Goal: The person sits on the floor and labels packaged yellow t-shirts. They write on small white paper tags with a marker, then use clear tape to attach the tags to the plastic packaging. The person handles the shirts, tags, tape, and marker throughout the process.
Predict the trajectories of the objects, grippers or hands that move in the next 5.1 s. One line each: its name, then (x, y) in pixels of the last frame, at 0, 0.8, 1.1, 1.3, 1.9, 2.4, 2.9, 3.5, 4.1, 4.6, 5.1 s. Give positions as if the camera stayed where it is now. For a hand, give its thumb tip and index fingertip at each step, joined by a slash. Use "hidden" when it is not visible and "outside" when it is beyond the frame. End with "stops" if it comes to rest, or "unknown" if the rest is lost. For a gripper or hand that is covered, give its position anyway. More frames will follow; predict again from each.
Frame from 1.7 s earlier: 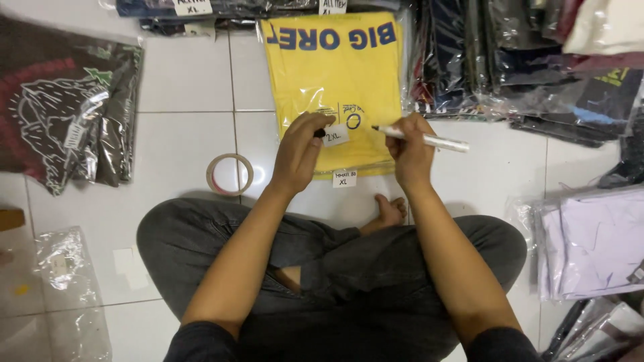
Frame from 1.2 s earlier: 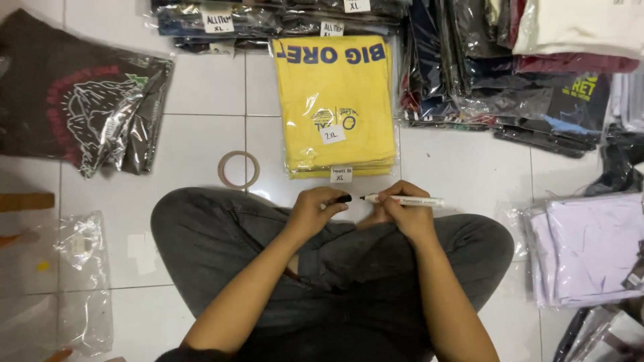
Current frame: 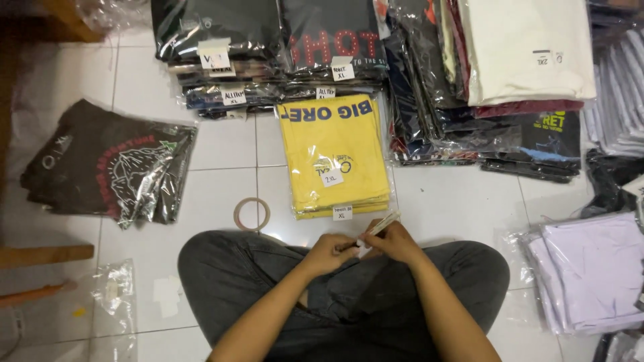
white marker: (378, 228) (405, 205) (398, 203) stops
black marker cap: (345, 246) (393, 223) (383, 219) stops
roll of tape: (252, 214) (256, 213) (281, 225) (301, 240) (310, 271) (305, 259) (315, 251) (308, 249) stops
left hand: (356, 249)/(358, 247) (261, 225)/(264, 226) (261, 215)/(269, 211) (282, 235)/(286, 225) (314, 267)/(305, 243) (310, 257)/(300, 233) (293, 231)/(300, 234) (294, 220)/(305, 239) (298, 222)/(298, 248) (301, 223)/(300, 249) (306, 224)/(301, 250)
right hand: (364, 239)/(367, 242) (401, 192)/(415, 207) (391, 201)/(398, 194) (338, 243)/(334, 234) (317, 279)/(307, 250) (335, 252)/(329, 243) (328, 257)/(326, 249) (324, 241)/(311, 229) (329, 246)/(320, 245) (332, 247)/(329, 241) (333, 239)/(326, 244)

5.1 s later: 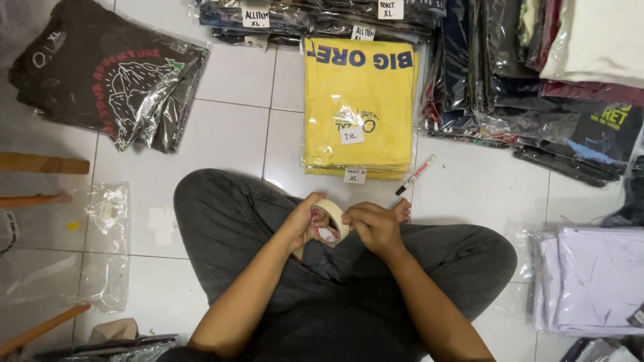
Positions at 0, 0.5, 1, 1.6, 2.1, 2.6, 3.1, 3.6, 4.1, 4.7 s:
roll of tape: (328, 221) (328, 223) (331, 203) (331, 222) (330, 239) (331, 240) (331, 241) (331, 240) stops
left hand: (321, 190)/(311, 216) (323, 190)/(314, 216) (303, 181)/(316, 202) (327, 208)/(328, 227) (322, 199)/(319, 234) (329, 204)/(319, 236) (330, 204)/(321, 235) (330, 202)/(322, 230) stops
right hand: (351, 214)/(343, 219) (343, 226)/(344, 223) (348, 212)/(353, 194) (337, 219)/(342, 208) (337, 236)/(333, 227) (340, 221)/(331, 233) (338, 223)/(334, 234) (329, 239)/(323, 234) (327, 243)/(323, 232) (323, 243)/(323, 235)

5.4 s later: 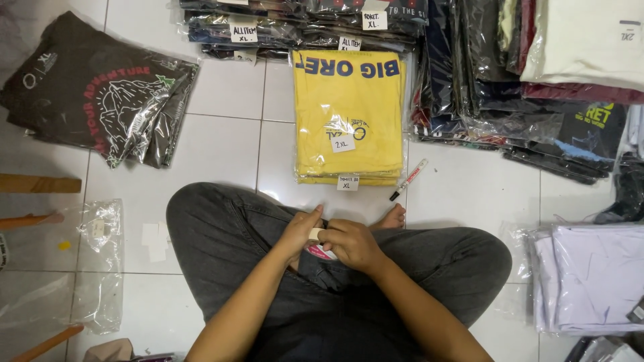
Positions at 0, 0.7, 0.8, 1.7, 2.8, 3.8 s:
left hand: (320, 205)/(312, 233) (322, 206)/(314, 233) (322, 206)/(314, 233) (329, 209)/(322, 232) (338, 221)/(328, 245) (336, 222)/(326, 241)
right hand: (322, 248)/(316, 239) (323, 246)/(315, 238) (322, 243)/(317, 239) (335, 237)/(326, 233) (334, 240)/(338, 248) (330, 242)/(334, 245)

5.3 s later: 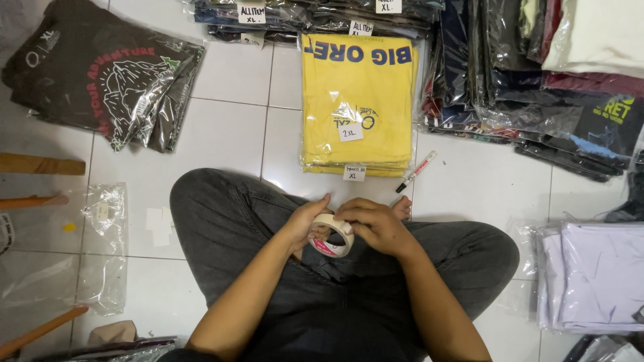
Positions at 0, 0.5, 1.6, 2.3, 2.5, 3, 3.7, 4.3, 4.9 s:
roll of tape: (331, 235) (332, 241) (333, 235) (333, 235) (332, 235) (334, 234) (330, 231) (332, 230) (343, 226)
left hand: (326, 190)/(322, 224) (337, 200)/(321, 229) (333, 197)/(322, 226) (332, 196)/(323, 225) (334, 197)/(324, 226) (334, 197)/(325, 224) (327, 187)/(318, 212) (327, 189)/(314, 217) (325, 184)/(331, 217)
right hand: (346, 227)/(336, 218) (350, 242)/(344, 233) (353, 222)/(344, 218) (347, 213)/(344, 223) (346, 213)/(346, 223) (349, 217)/(342, 218) (354, 211)/(352, 220) (348, 217)/(342, 220) (372, 199)/(359, 206)

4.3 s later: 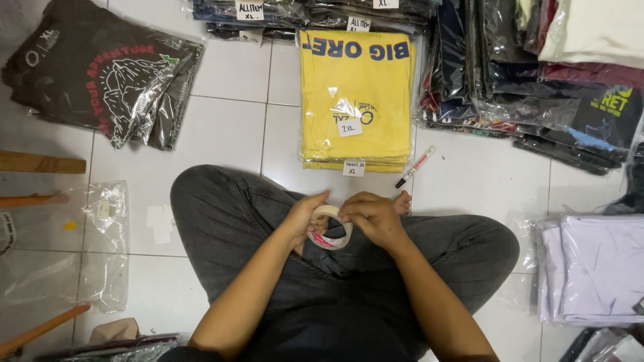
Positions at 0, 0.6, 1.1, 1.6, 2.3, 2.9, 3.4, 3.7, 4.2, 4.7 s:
roll of tape: (330, 227) (341, 223) (342, 208) (341, 208) (337, 215) (326, 203) (321, 207) (324, 206) (318, 200) (318, 204)
crumpled scrap of tape: hidden hidden hidden hidden (346, 206) (475, 155) (467, 159) (462, 162) (449, 169) (449, 169)
left hand: (325, 186)/(313, 214) (323, 182)/(329, 215) (351, 215)/(342, 198) (346, 211)/(347, 220) (340, 210)/(341, 226) (314, 195)/(338, 197) (313, 201)/(331, 217) (308, 202)/(339, 212) (314, 210)/(333, 201) (314, 211)/(327, 226)
right hand: (345, 214)/(340, 217) (369, 194)/(356, 201) (356, 193)/(356, 193) (351, 204)/(349, 205) (345, 205)/(344, 209) (467, 157)/(468, 151) (451, 175)/(478, 165) (446, 131)/(450, 132) (326, 206)/(326, 200) (329, 204)/(324, 206)

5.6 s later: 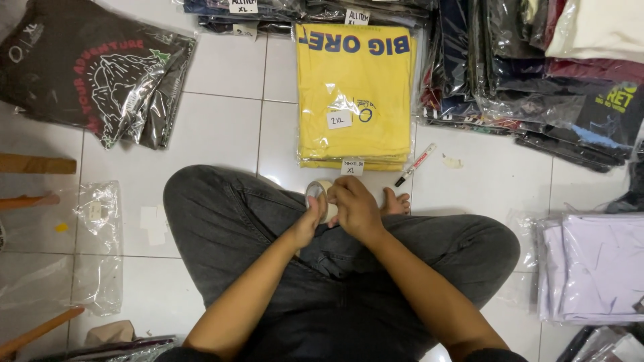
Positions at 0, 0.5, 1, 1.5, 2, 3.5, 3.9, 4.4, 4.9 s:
roll of tape: (321, 200) (322, 205) (322, 207) (340, 197) (323, 193) (259, 162) (254, 167) stops
white paper tag marked 2XL: (339, 120) (339, 120) (339, 120) (339, 120) (339, 120) (339, 120) (342, 124) (351, 148) (348, 149)
short strip of tape: hidden hidden hidden hidden (338, 199) (373, 168) (375, 170) (353, 141) (348, 145)
left hand: (304, 194)/(333, 207) (302, 184)/(335, 189) (327, 179)/(335, 189) (338, 213)/(344, 194) (330, 199)/(330, 213) (298, 147)/(286, 142) (341, 164)/(337, 136) (340, 149)/(338, 146) (342, 147)/(337, 148)
right hand: (333, 195)/(329, 197) (326, 212)/(330, 207) (337, 224)/(329, 206) (346, 201)/(342, 177) (341, 203)/(334, 192) (375, 174)/(381, 168) (379, 171)/(382, 165) (360, 141)/(363, 137) (353, 148)/(357, 139)

